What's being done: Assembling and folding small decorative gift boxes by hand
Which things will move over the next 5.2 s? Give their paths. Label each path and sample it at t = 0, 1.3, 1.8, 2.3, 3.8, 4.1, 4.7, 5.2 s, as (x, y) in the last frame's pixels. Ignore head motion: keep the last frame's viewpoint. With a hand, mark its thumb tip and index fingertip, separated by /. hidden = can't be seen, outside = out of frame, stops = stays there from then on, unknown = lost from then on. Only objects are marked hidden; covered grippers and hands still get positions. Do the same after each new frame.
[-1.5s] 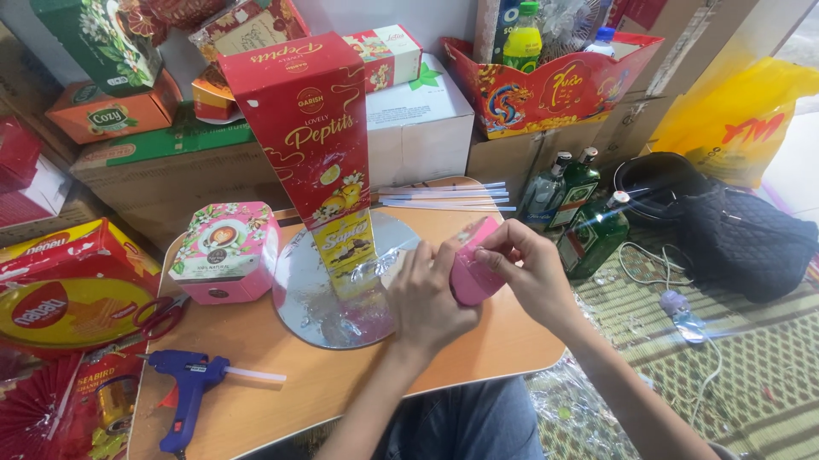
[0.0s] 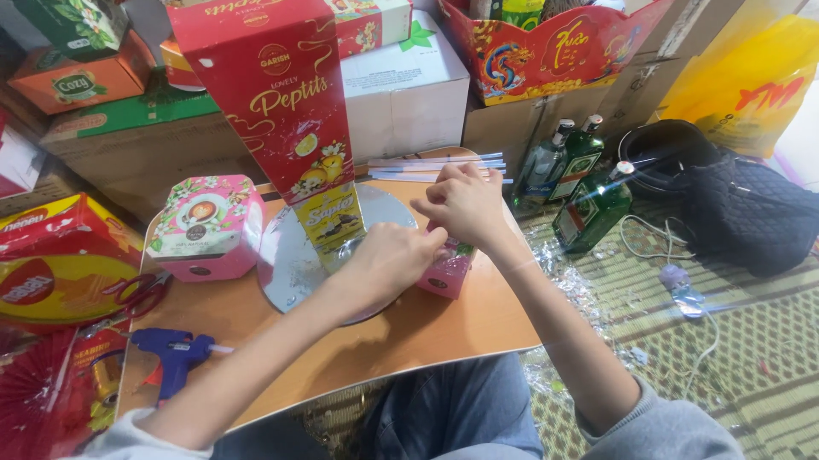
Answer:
pink floral octagonal gift box: (452, 253) (443, 244) (441, 229) stops
left hand: (440, 248)/(430, 247) (423, 254)/(430, 253) (470, 283)/(414, 214) (466, 274)/(414, 219) (472, 277)/(420, 230) (474, 278)/(421, 230) (464, 263)/(412, 223) (462, 261)/(413, 222)
right hand: (419, 204)/(433, 217) (439, 202)/(410, 231) (408, 251)/(408, 231) (422, 256)/(419, 233) (421, 248)/(431, 238) (424, 244)/(434, 241) (427, 239)/(427, 240) (432, 246)/(432, 245)

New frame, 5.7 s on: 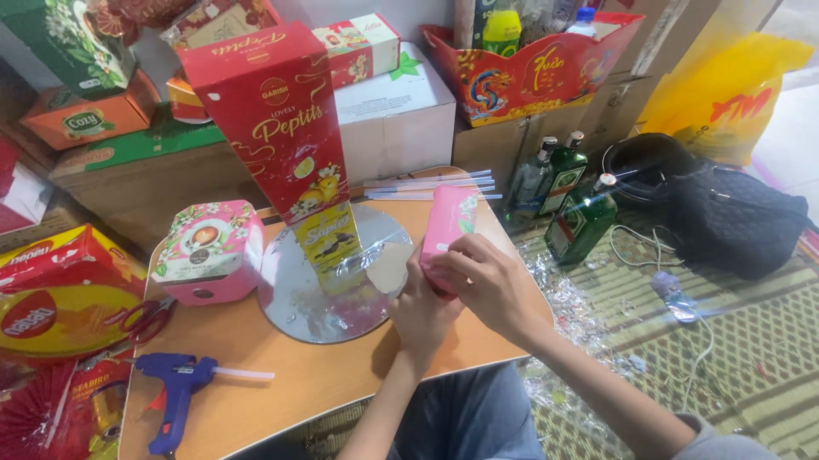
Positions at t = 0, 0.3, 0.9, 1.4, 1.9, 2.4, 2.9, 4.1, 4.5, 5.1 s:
pink floral octagonal gift box: (449, 236) (456, 238) (443, 239) (461, 234) (454, 233) (451, 229) (451, 232) (445, 240) (401, 239) (369, 241)
left hand: (469, 279)/(423, 245) (476, 284)/(428, 250) (468, 286)/(417, 256) (471, 277)/(423, 236) (487, 274)/(457, 237) (481, 264)/(450, 234) (475, 274)/(457, 241) (459, 268)/(424, 228) (424, 272)/(405, 222) (403, 266)/(389, 220)
right hand: (442, 264)/(436, 263) (439, 271)/(442, 258) (423, 275)/(424, 252) (448, 283)/(461, 230) (474, 259)/(481, 252) (475, 253)/(476, 252) (462, 268)/(472, 231) (429, 244)/(421, 227) (407, 253)/(419, 196) (395, 255)/(401, 250)

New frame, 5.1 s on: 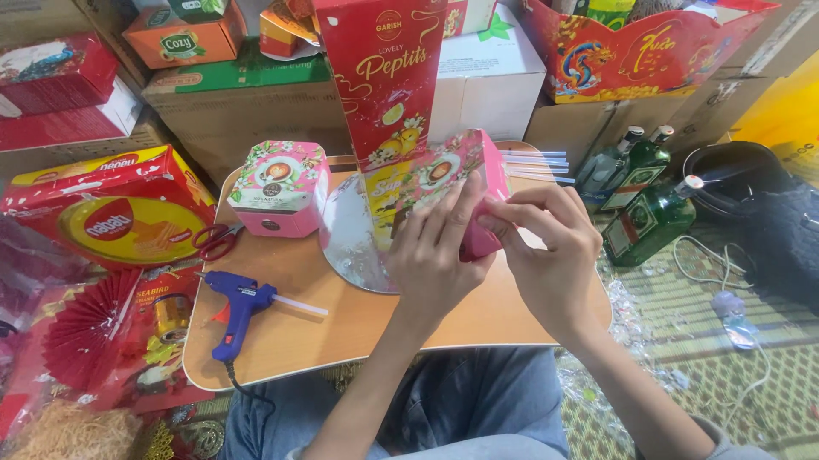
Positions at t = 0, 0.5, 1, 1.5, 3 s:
pink floral octagonal gift box: (456, 192) (450, 191) (488, 209) (490, 215) (529, 319)
left hand: (480, 224)/(483, 172) (486, 219)/(489, 183) (501, 251)/(495, 173) (498, 255)/(498, 178) (529, 254)/(496, 278)
right hand: (480, 209)/(489, 204) (490, 200)/(502, 210) (489, 209)/(501, 211) (500, 212)/(502, 199) (566, 333)/(498, 268)

